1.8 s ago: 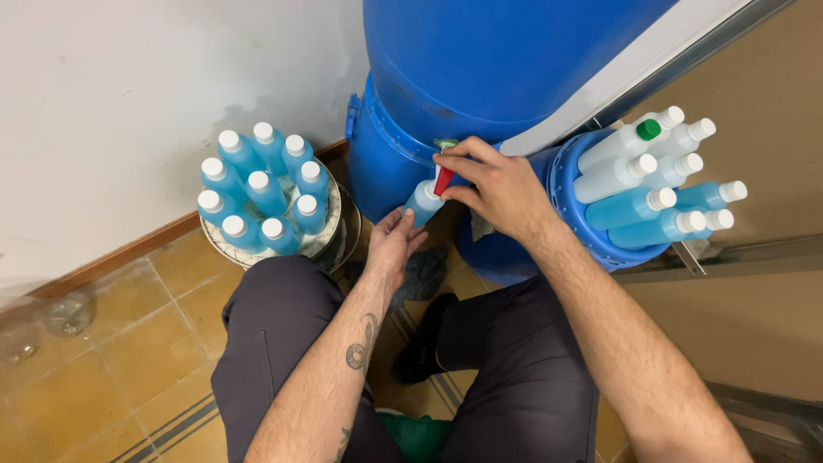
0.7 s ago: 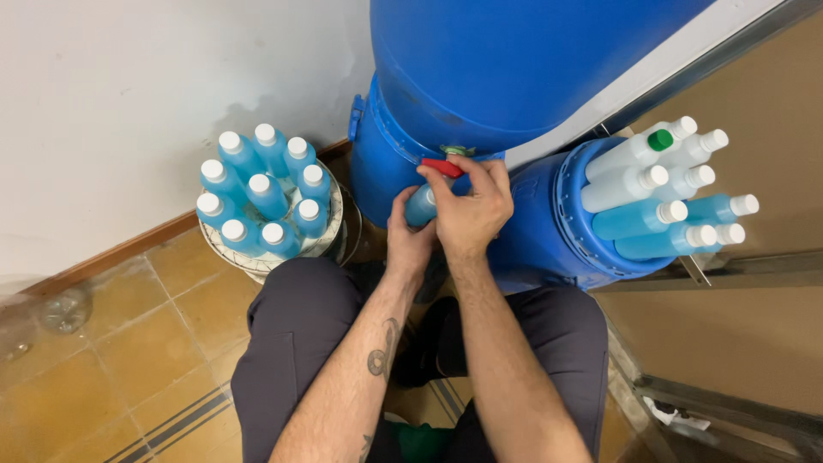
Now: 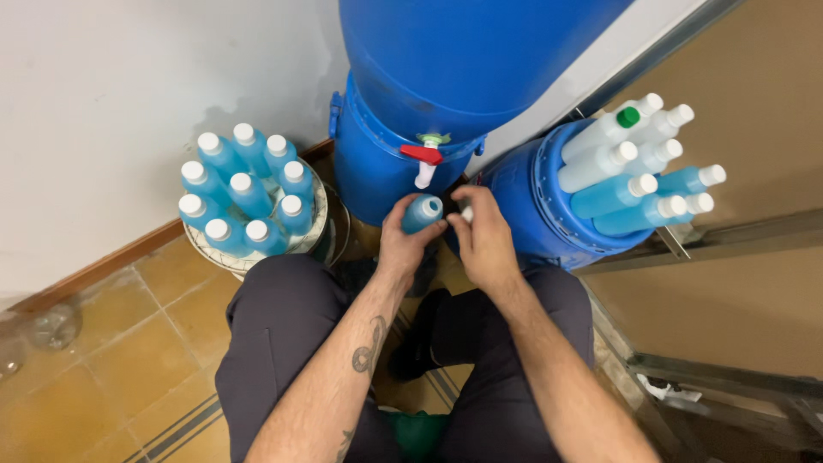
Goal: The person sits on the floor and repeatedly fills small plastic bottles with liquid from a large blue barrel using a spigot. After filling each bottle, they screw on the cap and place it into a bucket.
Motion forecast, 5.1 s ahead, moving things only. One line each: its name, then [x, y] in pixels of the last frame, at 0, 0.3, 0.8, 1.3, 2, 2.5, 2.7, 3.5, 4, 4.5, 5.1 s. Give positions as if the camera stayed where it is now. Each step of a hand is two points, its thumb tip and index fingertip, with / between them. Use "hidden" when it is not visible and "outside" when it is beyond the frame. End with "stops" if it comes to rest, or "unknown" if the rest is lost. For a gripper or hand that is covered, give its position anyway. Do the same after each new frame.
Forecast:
small translucent plastic bottle: [420, 213] [434, 240] [428, 236] [429, 238] [442, 238] [474, 243] [570, 237] [727, 146] [695, 147] stops
white bottle cap: [467, 213] [458, 219] [442, 228] [442, 231] [450, 235] [473, 248] [555, 224] [718, 126] hidden hidden [717, 132]
small translucent plastic bottle: [658, 129] [658, 129] [658, 129] [658, 129] [658, 129] [658, 129] [658, 129] [658, 129] [651, 127] [737, 61] [428, 249]
white bottle cap: [682, 114] [682, 114] [682, 114] [682, 114] [682, 114] [682, 114] [682, 114] [682, 114] [674, 112] [747, 101] [444, 238]
left hand: [450, 219]/[423, 193] [464, 249]/[442, 211] [453, 246]/[434, 213] [463, 247]/[440, 213] [457, 256]/[438, 221] [469, 271]/[459, 224] [464, 269]/[458, 218] [437, 258]/[439, 252] [436, 261]/[436, 256] [433, 258]/[429, 244] [437, 268]/[437, 238]
right hand: [459, 209]/[459, 192] [438, 246]/[429, 211] [425, 239]/[431, 212] [442, 238]/[435, 224] [449, 242]/[470, 226] [457, 249]/[471, 234] [539, 219]/[551, 215] [698, 125]/[720, 134] [649, 129]/[672, 114] [696, 101]/[723, 93] [444, 237]/[441, 223]

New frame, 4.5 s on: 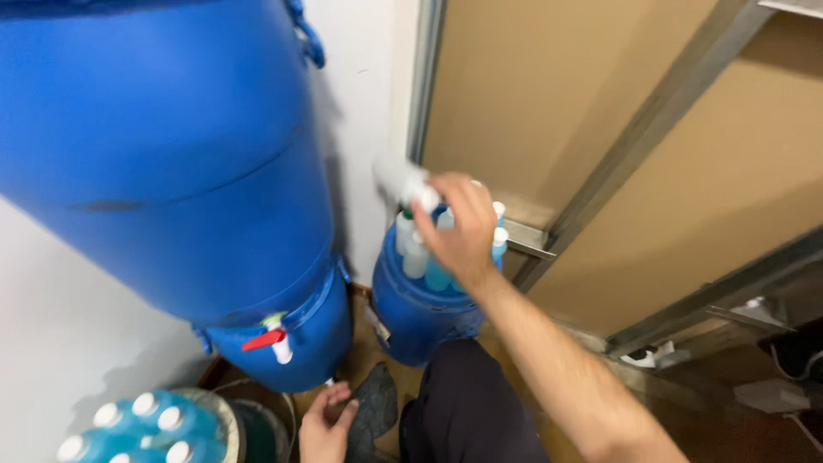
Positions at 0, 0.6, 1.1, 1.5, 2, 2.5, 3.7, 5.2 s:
red spigot handle: [264, 340] [264, 340] [264, 340] [264, 340] [264, 340] [264, 340] [266, 334] [287, 337]
small translucent plastic bottle: [401, 180] [323, 411] [331, 400] [314, 387] [330, 423] [305, 418] [289, 376] [303, 362]
white bottle cap: [426, 198] [316, 401] [317, 391] [303, 373] [292, 399] hidden hidden [310, 408]
left hand: [354, 400]/[347, 387] [355, 412]/[340, 384] [361, 400]/[346, 385] [347, 395]/[328, 368] [296, 387]/[306, 369] [296, 392]/[298, 371] [287, 379]/[319, 384] [287, 376]/[308, 376]
right hand: [415, 201]/[426, 188] [328, 392]/[318, 382] [312, 403]/[319, 377] [301, 402]/[307, 362] [300, 424]/[311, 426] [294, 441]/[297, 406] [242, 355]/[266, 334] [318, 409]/[312, 402]

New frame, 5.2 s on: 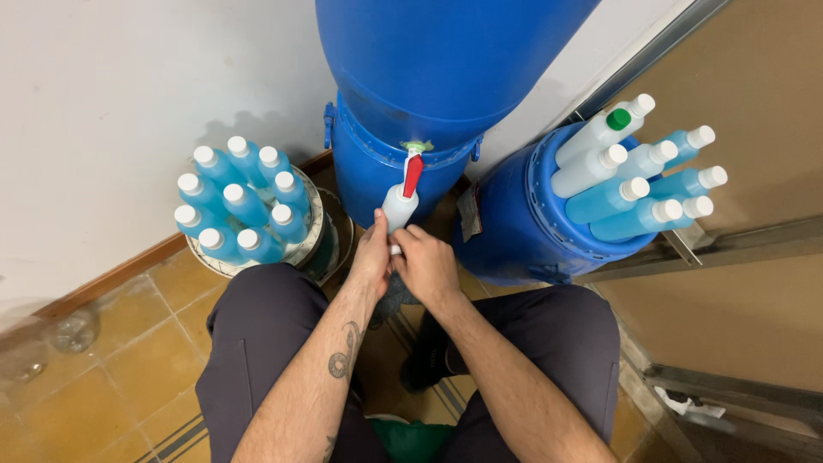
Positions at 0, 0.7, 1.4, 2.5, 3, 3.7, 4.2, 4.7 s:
white bottle cap: [395, 250] [465, 227] hidden hidden hidden hidden hidden hidden
right hand: [396, 255]/[393, 246] [453, 213]/[450, 210] [433, 203]/[421, 180] [419, 214]/[416, 183] stops

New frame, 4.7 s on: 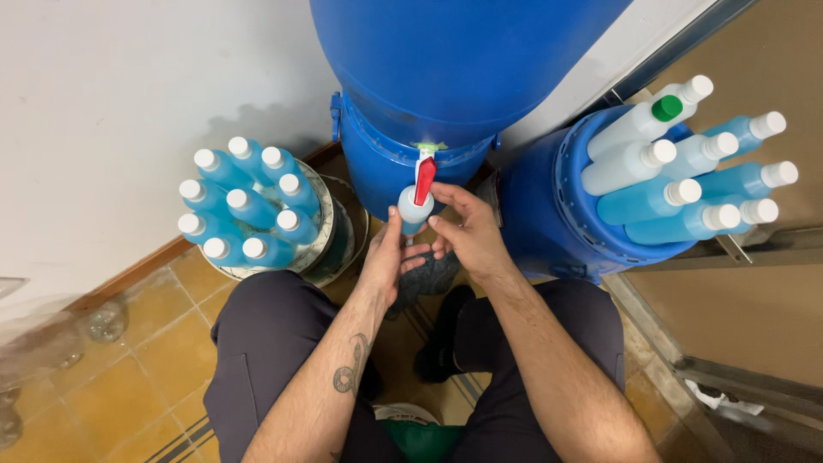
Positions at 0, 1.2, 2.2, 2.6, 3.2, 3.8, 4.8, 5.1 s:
red spigot handle: [424, 179] [422, 180] [421, 180] [412, 175] [411, 166] stops
small translucent plastic bottle: [414, 211] [411, 210] [411, 210] [407, 209] [414, 206] [416, 243] [418, 286] [421, 282]
white bottle cap: hidden [458, 202] [452, 204] [457, 228] [463, 256] [471, 258] [416, 324] [418, 306]
left hand: [392, 204]/[410, 217] [390, 204]/[408, 217] [391, 203]/[408, 212] [388, 201]/[404, 208] [391, 193]/[402, 204] [399, 229]/[408, 241] [404, 261]/[422, 273] [406, 260]/[431, 272]
right hand: [428, 219]/[428, 181] [419, 197]/[412, 153] [411, 204]/[412, 158] [395, 186]/[420, 156] [476, 232]/[468, 221] [469, 251]/[452, 231] [424, 308]/[404, 301] [408, 306]/[453, 299]

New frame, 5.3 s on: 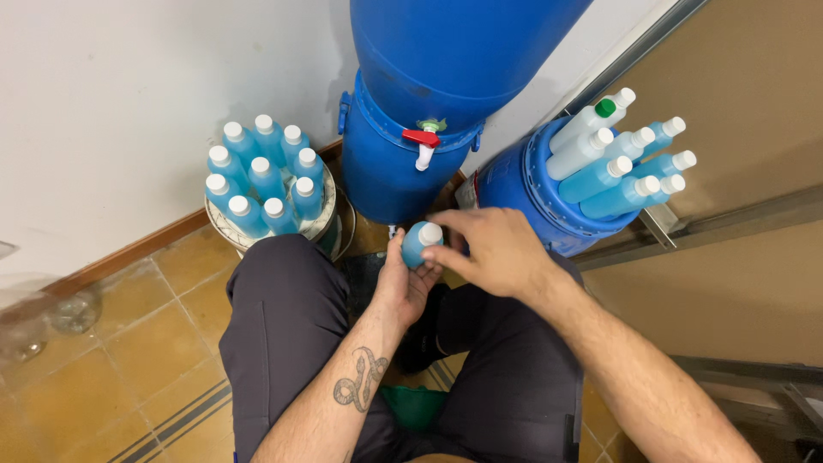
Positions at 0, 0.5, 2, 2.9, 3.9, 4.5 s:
small translucent plastic bottle: [419, 244] [425, 248] [628, 123] [636, 118] stops
white bottle cap: [431, 234] [445, 232] [655, 102] stops
small translucent plastic bottle: [613, 108] [613, 108] [613, 108] [600, 83] [422, 249] [418, 249]
white bottle cap: [625, 96] [625, 96] [625, 96] [602, 92] [427, 236] [438, 226]
left hand: [404, 229]/[423, 244] [414, 231]/[432, 246] [421, 257]/[429, 260] [438, 248]/[437, 245] [439, 265]/[429, 240] [447, 257]/[432, 236]
right hand: [425, 245]/[438, 223] [429, 251]/[453, 253] [649, 108]/[639, 101] [589, 91]/[607, 95] [474, 216]/[437, 182] [425, 220]/[413, 205]

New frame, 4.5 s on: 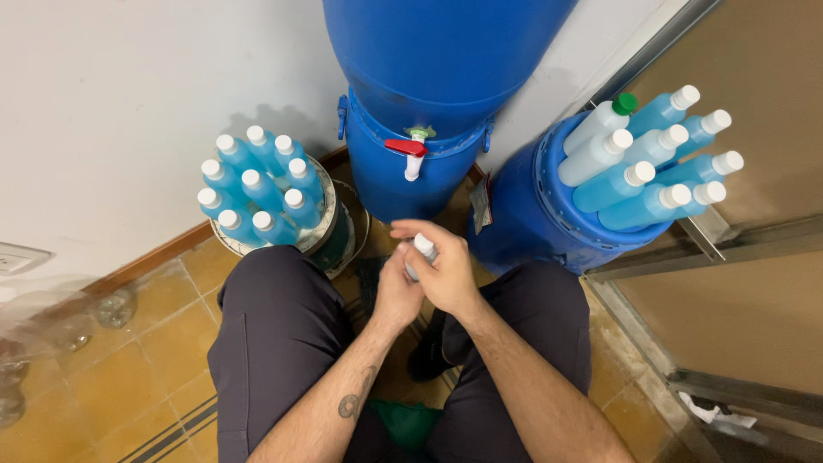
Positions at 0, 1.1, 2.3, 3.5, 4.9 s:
red spigot handle: [406, 147] [411, 149] [424, 167] stops
small translucent plastic bottle: [413, 262] [400, 202] [410, 199] stops
white bottle cap: [423, 243] hidden [468, 167] [485, 181] hidden
left hand: [443, 271]/[428, 248] [424, 209]/[411, 188] [430, 217]/[411, 188] [394, 177]/[400, 185] [394, 176]/[401, 186]
right hand: [407, 238]/[395, 222] [367, 133]/[402, 157] [470, 134]/[446, 144] [476, 156]/[466, 162] [479, 158]/[465, 153]

